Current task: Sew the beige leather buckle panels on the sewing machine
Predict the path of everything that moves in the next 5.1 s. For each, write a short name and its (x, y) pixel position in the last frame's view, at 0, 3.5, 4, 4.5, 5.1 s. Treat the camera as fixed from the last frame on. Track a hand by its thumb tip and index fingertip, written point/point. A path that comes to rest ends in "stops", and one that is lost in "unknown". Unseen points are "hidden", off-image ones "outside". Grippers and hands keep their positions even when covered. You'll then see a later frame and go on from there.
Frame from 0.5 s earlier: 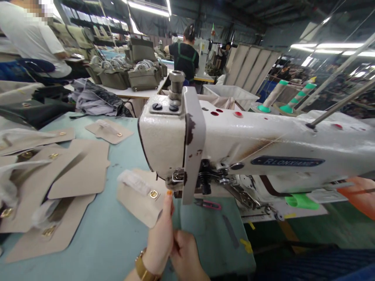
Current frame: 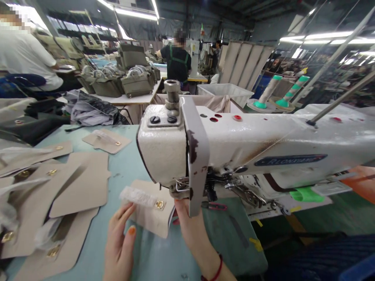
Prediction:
beige leather panel with wrapped handle and gold buckles: (148, 207) hidden (147, 199) (142, 201) (135, 205)
right hand: (177, 198)/(178, 216) (180, 202)/(168, 212) (205, 207)/(197, 212) (180, 198)/(171, 210) (179, 198)/(172, 211)

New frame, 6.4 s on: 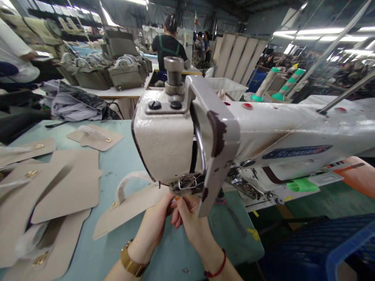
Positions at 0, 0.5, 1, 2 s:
beige leather panel with wrapped handle and gold buckles: (131, 205) (129, 203) (131, 213) (136, 234)
right hand: (175, 194)/(172, 210) (176, 193)/(170, 206) (173, 212)/(165, 229) (180, 222)/(179, 246)

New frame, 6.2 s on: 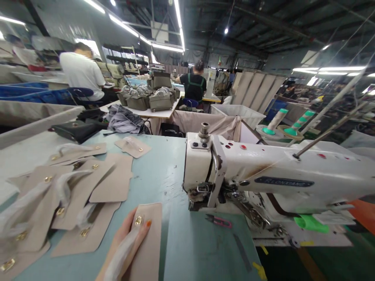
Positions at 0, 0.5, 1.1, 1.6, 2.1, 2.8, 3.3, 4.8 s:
beige leather panel with wrapped handle and gold buckles: (139, 248) (166, 272) (169, 267) (173, 269) (174, 272) (176, 271) (176, 276) (141, 228)
left hand: (147, 221)/(142, 209) (173, 252)/(157, 216) (175, 246)/(177, 223) (180, 228)/(176, 238) (180, 231)/(184, 234) (184, 228)/(182, 235) (178, 223)/(178, 235) unknown

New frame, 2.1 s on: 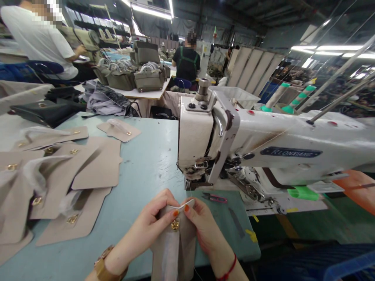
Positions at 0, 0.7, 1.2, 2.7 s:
beige leather panel with wrapped handle and gold buckles: (173, 248) (175, 247) (176, 251) (135, 210)
left hand: (178, 210)/(182, 213) (182, 206)/(180, 213) (175, 203)/(175, 214) unknown
right hand: (185, 207)/(185, 209) (186, 201)/(187, 210) (189, 196)/(186, 207) (153, 197)/(153, 192)

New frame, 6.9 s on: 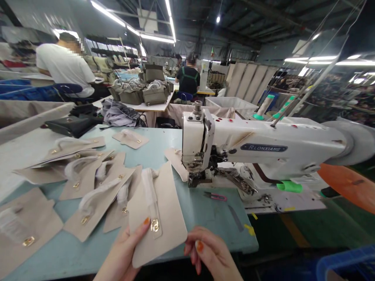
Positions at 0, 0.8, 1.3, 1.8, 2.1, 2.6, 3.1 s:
beige leather panel with wrapped handle and gold buckles: (155, 209) (169, 167) (171, 167) (171, 167) (171, 166) (168, 166) (166, 166)
left hand: (155, 220)/(157, 213) (172, 172)/(172, 172) (174, 170)/(175, 170) (176, 175)/(172, 188) (176, 174)/(174, 183) (175, 173)/(172, 182) (175, 177)/(171, 189)
right hand: (194, 243)/(180, 239) (189, 182)/(185, 196) (190, 180)/(186, 196) (187, 180)/(180, 190) (188, 177)/(180, 190) (186, 177)/(177, 189) (185, 178)/(179, 190)

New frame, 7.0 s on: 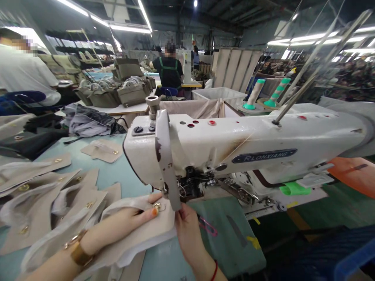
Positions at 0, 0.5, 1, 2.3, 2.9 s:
beige leather panel with wrapped handle and gold buckles: (132, 230) (123, 233) (126, 229) (123, 221) (124, 217)
left hand: (154, 208)/(158, 199) (167, 222)/(171, 204) (168, 216)/(175, 204) unknown
right hand: (171, 207)/(164, 213) (168, 212)/(163, 219) (170, 212)/(163, 214) (171, 215)/(164, 218) (172, 221)/(164, 221)

